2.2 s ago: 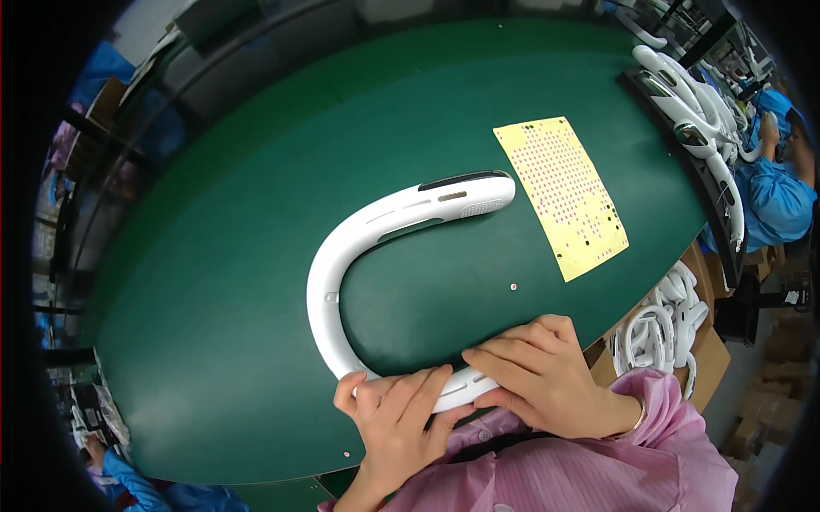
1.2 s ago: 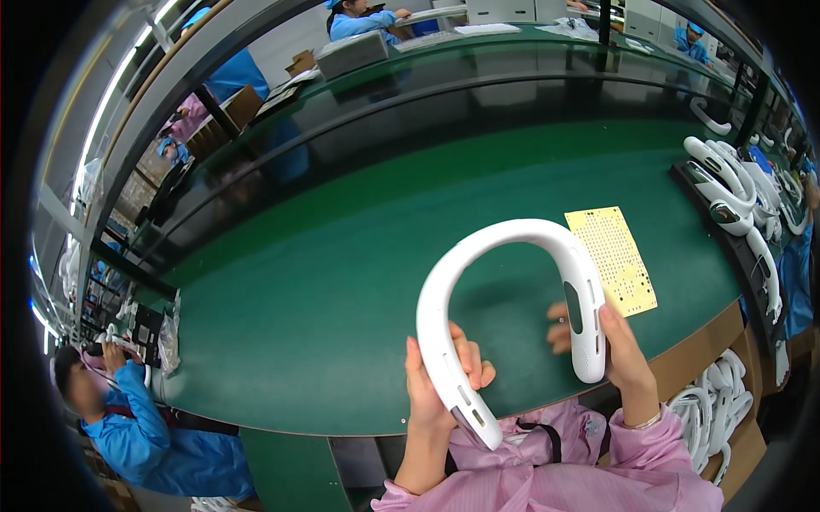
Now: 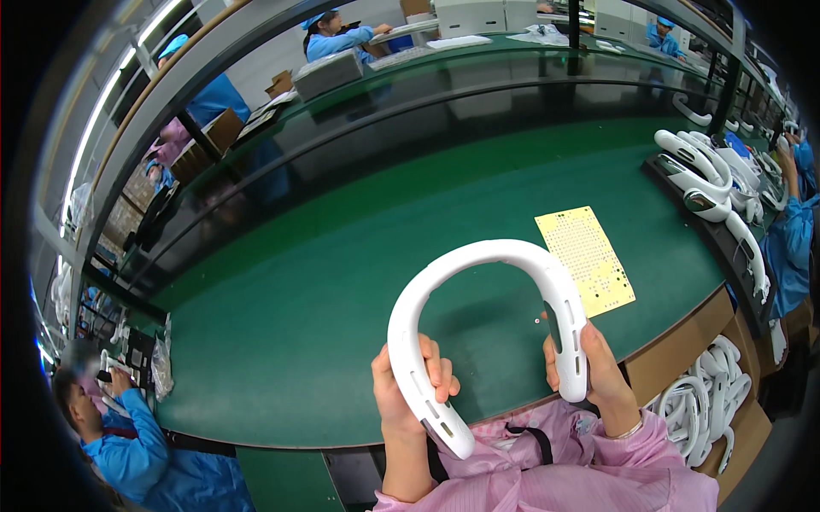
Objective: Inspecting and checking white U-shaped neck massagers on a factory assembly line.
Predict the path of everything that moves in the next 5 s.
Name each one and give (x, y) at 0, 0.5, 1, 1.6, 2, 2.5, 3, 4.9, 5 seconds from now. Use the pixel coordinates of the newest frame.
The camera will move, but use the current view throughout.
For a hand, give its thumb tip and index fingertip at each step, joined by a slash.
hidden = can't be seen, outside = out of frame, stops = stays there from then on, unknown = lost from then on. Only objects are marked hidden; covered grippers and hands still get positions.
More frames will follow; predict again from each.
white U-shaped neck massager: (474, 253) (483, 243) (482, 229) (472, 228) (495, 225) (529, 232) (471, 234) (535, 264) (547, 270)
left hand: (385, 343)/(423, 350) (377, 345)/(407, 329) (372, 330)/(403, 318) (407, 304)/(455, 295) (428, 316)/(476, 304) (413, 363)/(445, 319) (391, 315)/(405, 291) (453, 327)/(449, 305) (452, 336)/(455, 312)
right hand: (588, 321)/(548, 317) (586, 306)/(541, 328) (589, 297)/(544, 319) (537, 320)/(526, 314) (532, 316)/(519, 311) (545, 317)/(542, 293) (586, 339)/(554, 292) (555, 352)/(561, 308) (560, 356)/(568, 319)

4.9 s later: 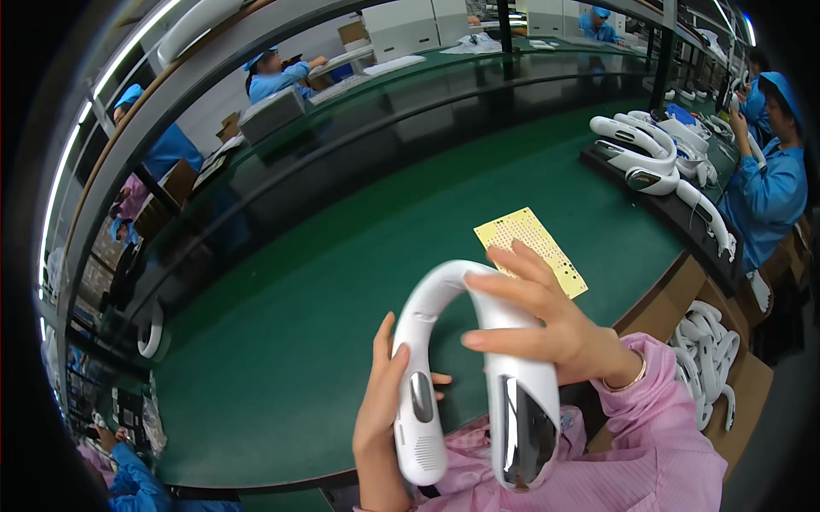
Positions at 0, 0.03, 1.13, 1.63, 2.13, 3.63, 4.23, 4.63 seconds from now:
white U-shaped neck massager: (448, 278) (460, 281) (420, 385) (350, 185) (503, 124) stops
white U-shaped neck massager: (151, 343) (151, 343) (151, 343) (151, 343) (151, 343) (106, 272) (348, 248) (390, 275)
left hand: (404, 346)/(400, 326) (403, 355)/(406, 331) (318, 336)/(363, 331) (389, 335)/(403, 327) (220, 330)/(224, 331) (233, 280)/(221, 268) (284, 378)/(334, 329) (331, 377)/(370, 344)
right hand: (494, 356)/(481, 315) (501, 359)/(495, 323) (462, 296)/(458, 286) (402, 186)/(399, 186) (375, 257)/(366, 244) (362, 266)/(345, 234) (450, 291)/(446, 274) (475, 318)/(468, 307)

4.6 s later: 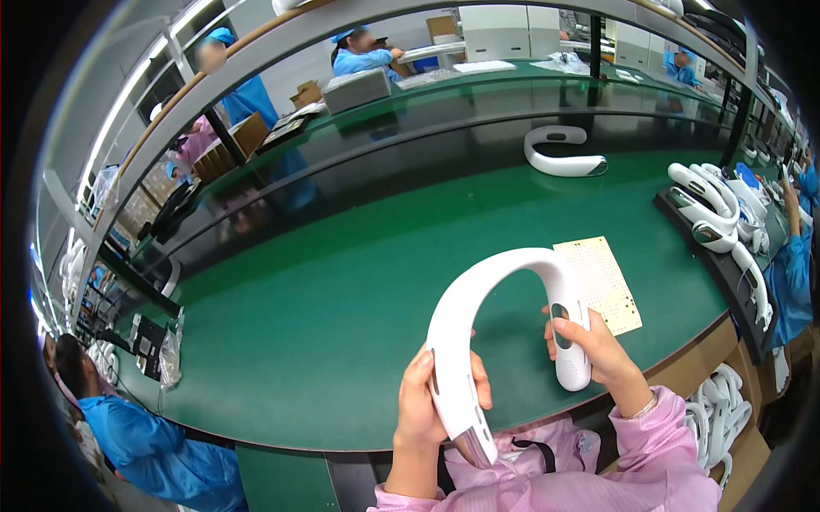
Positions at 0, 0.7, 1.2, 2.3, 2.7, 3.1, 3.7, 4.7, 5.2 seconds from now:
white U-shaped neck massager: (497, 266) (510, 264) (531, 265) (518, 280) (584, 292) (579, 336) (508, 391) (426, 178) (426, 178)
left hand: (422, 350)/(465, 326) (481, 326)/(509, 310) (504, 354)/(515, 329) (411, 334)/(454, 332) (417, 354)/(457, 334) (454, 410)/(426, 344) (380, 322)/(428, 331) (408, 263)/(419, 275) (410, 264)/(415, 274)
right hand: (556, 323)/(546, 312) (534, 312)/(523, 319) (531, 316)/(520, 322) (581, 362)/(544, 319) (566, 350)/(576, 304) (587, 331)/(594, 287) (558, 277)/(539, 289) (457, 245)/(451, 235) (456, 243)/(449, 232)

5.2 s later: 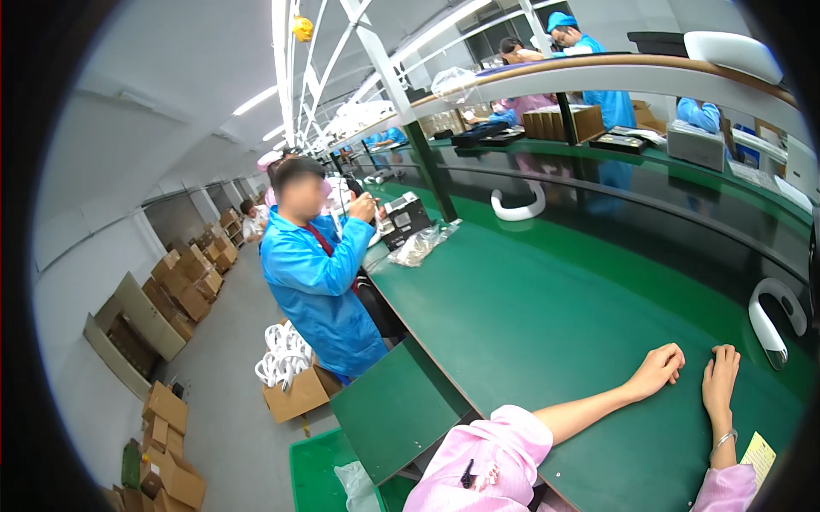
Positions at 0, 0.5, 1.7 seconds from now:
left hand: (681, 354)/(677, 364) (682, 354)/(676, 363) (564, 250)/(558, 238)

